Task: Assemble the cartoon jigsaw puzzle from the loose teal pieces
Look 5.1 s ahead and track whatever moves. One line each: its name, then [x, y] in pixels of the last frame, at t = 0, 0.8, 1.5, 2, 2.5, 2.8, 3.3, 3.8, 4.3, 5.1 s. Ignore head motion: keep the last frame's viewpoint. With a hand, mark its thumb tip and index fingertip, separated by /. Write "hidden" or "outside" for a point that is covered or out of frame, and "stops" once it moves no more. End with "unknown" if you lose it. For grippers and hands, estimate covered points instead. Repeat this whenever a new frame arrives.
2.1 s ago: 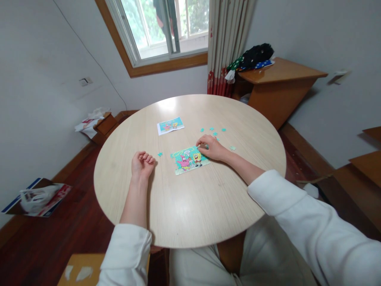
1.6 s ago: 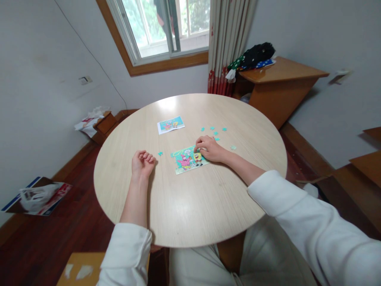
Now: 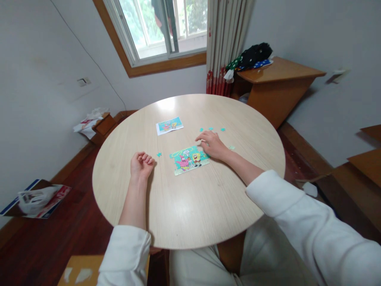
teal puzzle piece: hidden [208, 147] [208, 145] [209, 144] [209, 144] [208, 144] [208, 141] [210, 134] [210, 136] [213, 134]
left hand: [145, 154]/[139, 159] [147, 151]/[143, 155] [162, 156]/[160, 155] [160, 156]/[160, 154] stops
right hand: [203, 142]/[196, 143] [210, 140]/[209, 140] [207, 147]/[209, 146] [208, 144]/[207, 144] [208, 146]/[209, 144] [209, 146]/[208, 144] [208, 146]/[205, 141] [206, 135]/[208, 133] [207, 133]/[208, 132] [211, 129]/[212, 123]

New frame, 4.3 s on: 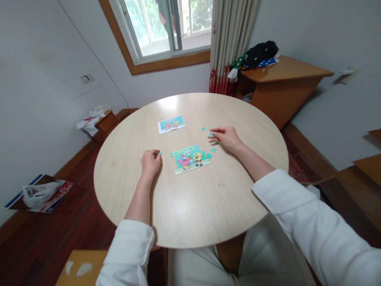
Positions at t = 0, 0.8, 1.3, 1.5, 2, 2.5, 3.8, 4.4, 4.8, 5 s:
teal puzzle piece: [211, 135] [215, 133] [214, 133] [213, 134] [212, 134] [212, 132] [211, 132] [214, 128] [218, 123] [218, 124]
right hand: [209, 133]/[210, 131] [213, 128]/[214, 122] [209, 131]/[212, 129] [209, 130]/[211, 132] [210, 133]/[208, 130] [211, 132]/[209, 129] [211, 134]/[210, 129] [212, 130]/[214, 125] [218, 124]/[220, 120] [217, 124]/[220, 120]

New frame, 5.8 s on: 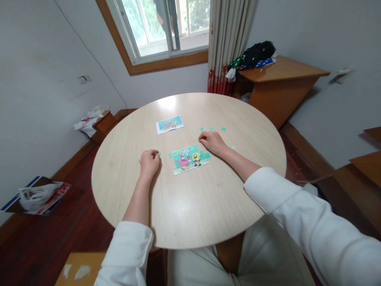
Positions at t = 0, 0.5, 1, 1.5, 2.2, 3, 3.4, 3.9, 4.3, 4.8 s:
right hand: [201, 140]/[198, 142] [201, 139]/[199, 141] [203, 135]/[200, 136] [216, 135]/[215, 135] [214, 135]/[213, 133] [216, 135]/[214, 132] [207, 138]/[203, 135] [206, 138]/[205, 139] [220, 130]/[215, 129] [226, 131]/[222, 129]

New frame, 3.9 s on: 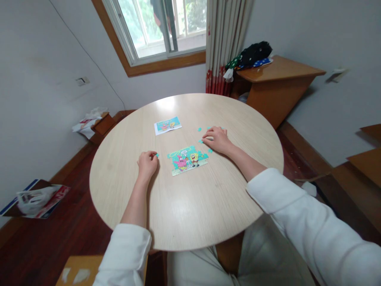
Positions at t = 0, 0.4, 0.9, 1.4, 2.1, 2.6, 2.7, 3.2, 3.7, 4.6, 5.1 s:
right hand: [204, 138]/[203, 139] [218, 130]/[214, 129] [224, 132]/[220, 130] [222, 132]/[223, 130] [222, 132]/[223, 132] [221, 131]/[218, 130] [218, 132]/[214, 131] [221, 129]/[215, 130] [224, 129]/[217, 129] [207, 133]/[204, 130] [204, 133]/[202, 133]

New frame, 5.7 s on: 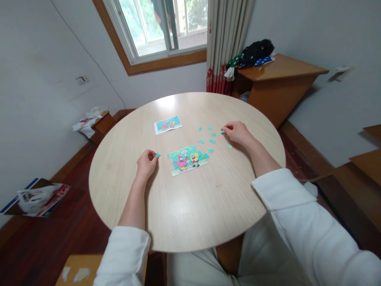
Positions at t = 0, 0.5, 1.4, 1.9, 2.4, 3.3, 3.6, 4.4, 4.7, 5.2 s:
pale green puzzle piece: [229, 146] [229, 146] [229, 146] [229, 146] [229, 146] [229, 146] [228, 145] [214, 137] stops
right hand: [219, 129]/[221, 133] [211, 142]/[214, 139] [209, 152]/[209, 148] [209, 152]/[213, 150] [217, 132]/[219, 133] [230, 148]/[227, 143] [229, 148]/[227, 144] [212, 135]/[215, 134] stops

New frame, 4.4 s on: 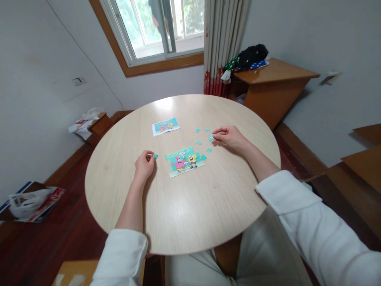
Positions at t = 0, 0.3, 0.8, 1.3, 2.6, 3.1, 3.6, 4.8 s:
pale green puzzle piece: [211, 138] [212, 137] [211, 137] [213, 136] [206, 156] [206, 161] stops
right hand: [210, 136]/[213, 135] [210, 135]/[212, 135] [209, 137]/[211, 136] [211, 133]/[211, 134] [206, 157]/[206, 156] [206, 162]/[207, 161] stops

